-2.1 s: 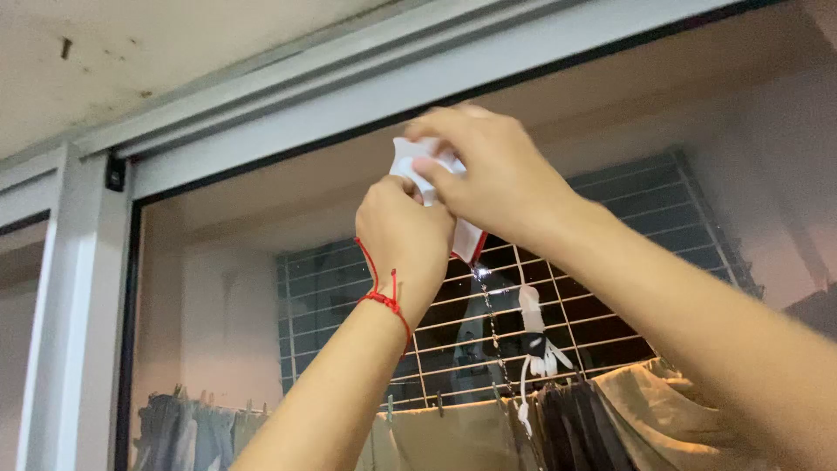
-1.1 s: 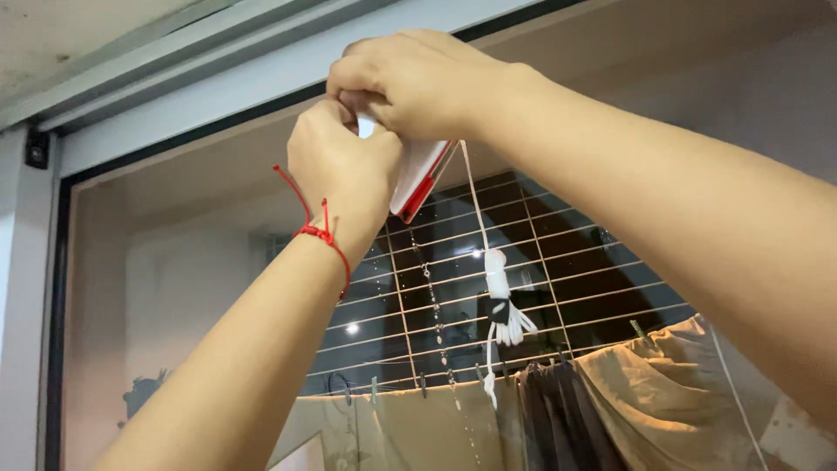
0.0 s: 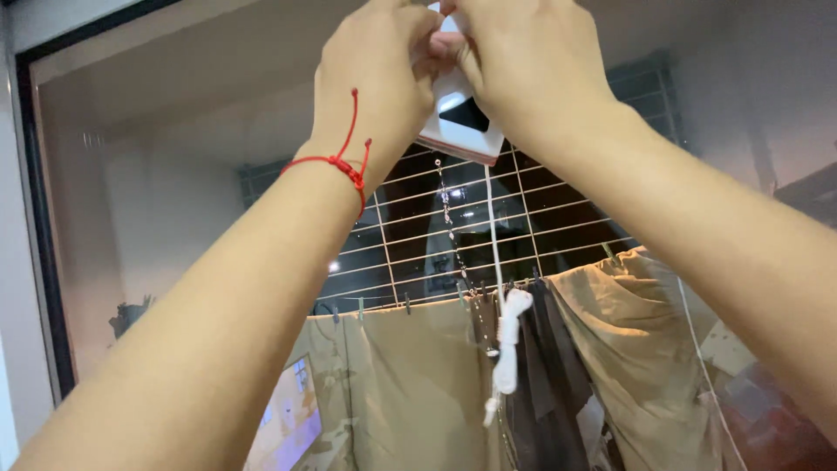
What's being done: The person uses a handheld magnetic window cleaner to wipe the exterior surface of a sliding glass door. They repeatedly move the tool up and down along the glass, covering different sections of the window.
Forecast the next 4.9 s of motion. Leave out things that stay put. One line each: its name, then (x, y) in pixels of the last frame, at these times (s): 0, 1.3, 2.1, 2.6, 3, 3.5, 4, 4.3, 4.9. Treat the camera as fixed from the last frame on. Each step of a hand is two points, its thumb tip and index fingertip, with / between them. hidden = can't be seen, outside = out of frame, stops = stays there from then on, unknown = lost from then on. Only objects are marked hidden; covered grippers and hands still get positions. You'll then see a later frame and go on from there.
white and red magnetic window cleaner: (454, 85) (481, 177) (488, 230) (484, 240) (479, 244) (480, 258) (482, 288) (483, 303) (480, 344)
left hand: (430, 52)/(425, 67) (450, 172)/(476, 158) (457, 227)/(482, 210) (458, 236)/(476, 223) (453, 241)/(475, 218) (460, 262)/(478, 234) (475, 287)/(479, 271) (477, 304)/(484, 280) (493, 357)/(485, 322)
right hand: (448, 45)/(455, 18) (475, 142)/(488, 122) (479, 203)/(499, 183) (473, 217)/(491, 196) (470, 220)/(487, 199) (476, 240)/(487, 216) (485, 270)/(492, 247) (499, 285)/(493, 260) (495, 335)/(495, 311)

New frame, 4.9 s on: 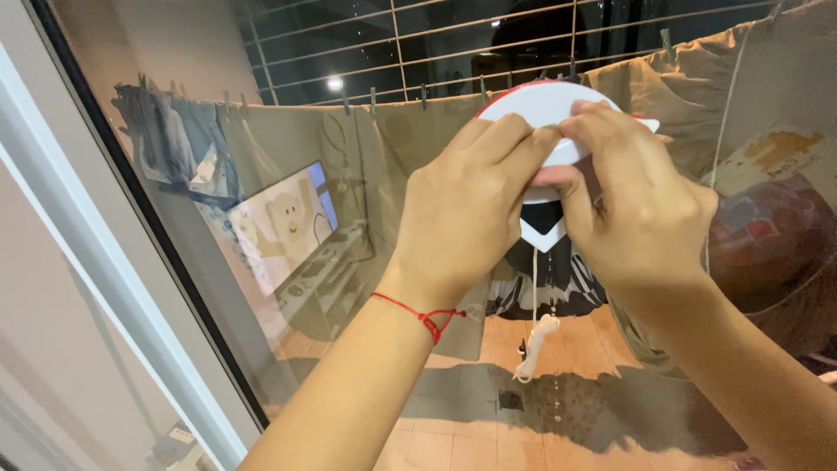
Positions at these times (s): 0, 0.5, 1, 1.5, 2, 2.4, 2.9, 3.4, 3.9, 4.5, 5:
white and red magnetic window cleaner: (547, 157) (531, 189) (524, 236) (510, 294) (507, 318) (507, 333) (505, 354) (501, 364) (505, 347) (528, 397) (539, 417)
left hand: (563, 171)/(557, 132) (533, 198)/(543, 168) (515, 241)/(528, 222) (470, 314)/(513, 297) (483, 337)/(509, 328) (487, 348)/(501, 354) (493, 373)/(493, 383) (493, 375)/(487, 393) (497, 370)/(496, 378) (522, 434)/(528, 436) (532, 455)/(546, 461)
right hand: (567, 148)/(570, 120) (552, 185)/(556, 158) (549, 244)/(546, 214) (529, 310)/(529, 288) (518, 348)/(527, 320) (523, 363)/(529, 340) (521, 385)/(527, 370) (530, 400)/(532, 383) (523, 354)/(525, 398) (552, 409)/(545, 445) (560, 429)/(562, 467)

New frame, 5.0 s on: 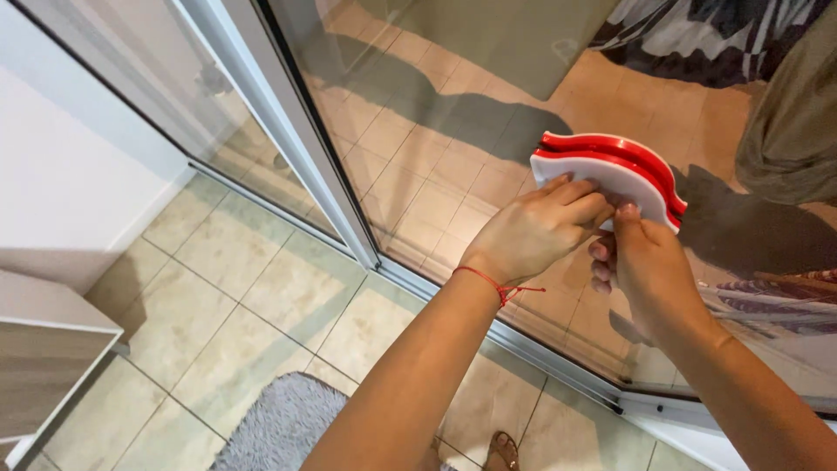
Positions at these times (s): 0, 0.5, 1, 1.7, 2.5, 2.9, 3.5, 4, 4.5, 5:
white and red magnetic window cleaner: (608, 182) (601, 187) (588, 196) (545, 210) (535, 222) (527, 217) (521, 230) (515, 232) (507, 233) (501, 241)
left hand: (581, 214)/(594, 224) (579, 225)/(581, 228) (566, 231)/(579, 224) (539, 231)/(516, 213) (519, 237)/(511, 229) (498, 242)/(503, 227) (471, 285)/(477, 259) (466, 282)/(474, 261) (464, 280)/(473, 260) (479, 272)/(485, 250)
right hand: (622, 201)/(604, 235) (612, 209)/(590, 240) (598, 213)/(573, 237) (553, 224)/(536, 249) (541, 236)/(526, 253) (531, 233)/(519, 248) (523, 241)/(519, 249) (514, 244)/(512, 248) (507, 244)/(506, 248) (502, 251)/(499, 259)

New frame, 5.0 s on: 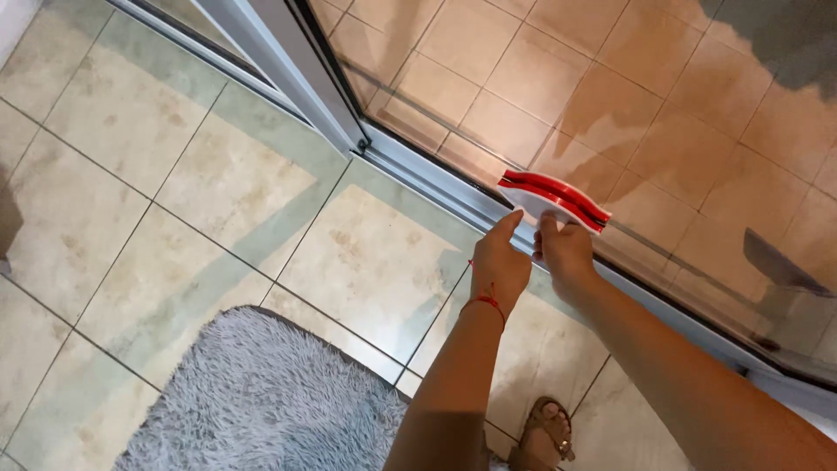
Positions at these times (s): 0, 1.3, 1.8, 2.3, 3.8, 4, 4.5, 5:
white and red magnetic window cleaner: (551, 203) (556, 221) (564, 231) (569, 229) (610, 238) (617, 241) (644, 235) (655, 237)
left hand: (513, 265)/(522, 222) (490, 290)/(506, 255) (492, 281)/(507, 248) (540, 246)/(537, 229) (606, 271)/(580, 241) (611, 273)/(582, 245) (646, 266)/(604, 236) (650, 274)/(617, 239)
right hand: (547, 218)/(541, 230) (527, 225)/(538, 242) (540, 251)/(533, 244) (533, 258)/(540, 270) (602, 269)/(595, 260) (610, 270)/(600, 262) (637, 268)/(627, 259) (643, 278)/(639, 260)

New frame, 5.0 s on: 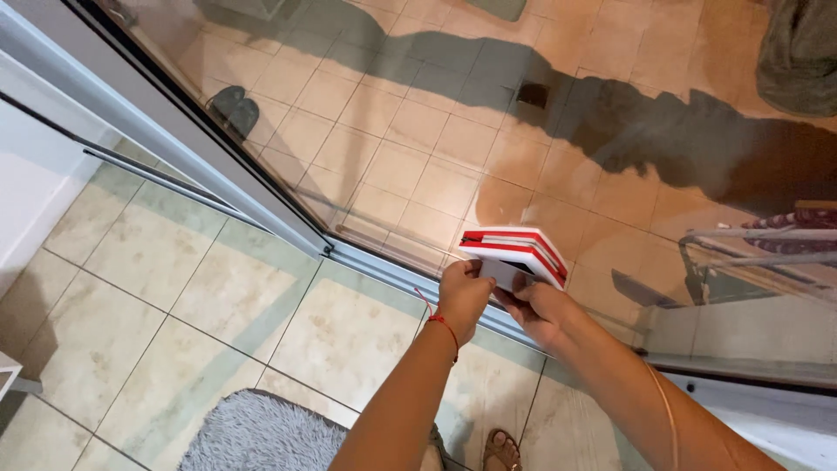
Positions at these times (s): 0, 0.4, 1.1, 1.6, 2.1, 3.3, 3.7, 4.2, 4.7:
white and red magnetic window cleaner: (513, 260) (523, 259) (533, 255) (530, 249) (543, 227) (614, 49) outside outside hidden
left hand: (502, 281)/(488, 264) (510, 283)/(494, 265) (503, 281)/(496, 259) (498, 275)/(496, 257) (515, 252)/(504, 245) (549, 118)/(528, 102) (601, 8)/(553, 1) outside unknown
right hand: (515, 288)/(514, 277) (524, 288)/(524, 274) (534, 282)/(547, 271) (531, 284)/(550, 269) (541, 277)/(552, 244) (642, 84)/(622, 60) outside unknown

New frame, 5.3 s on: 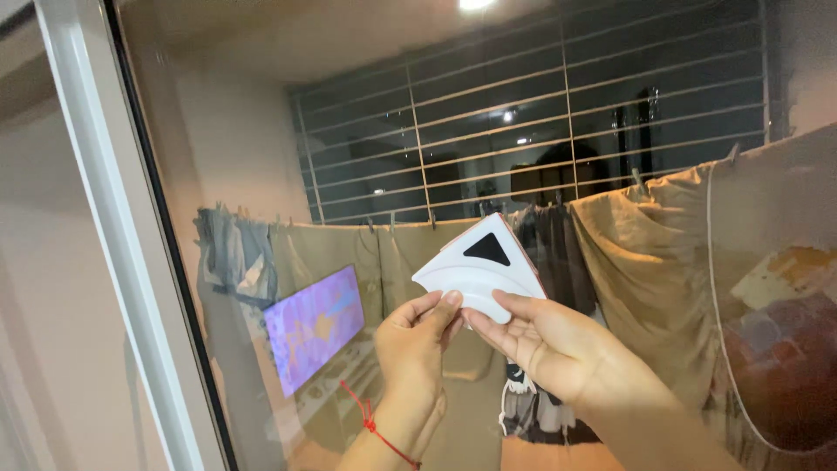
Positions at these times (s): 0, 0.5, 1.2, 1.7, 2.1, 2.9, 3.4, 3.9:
white and red magnetic window cleaner: (480, 268) (472, 184) (459, 69) outside outside outside outside outside
left hand: (453, 295)/(445, 292) (448, 197)/(436, 206) (429, 66)/(413, 80) outside outside outside outside outside
right hand: (494, 294)/(483, 294) (486, 194)/(478, 208) (468, 77)/(459, 106) outside/(436, 26) outside outside outside outside

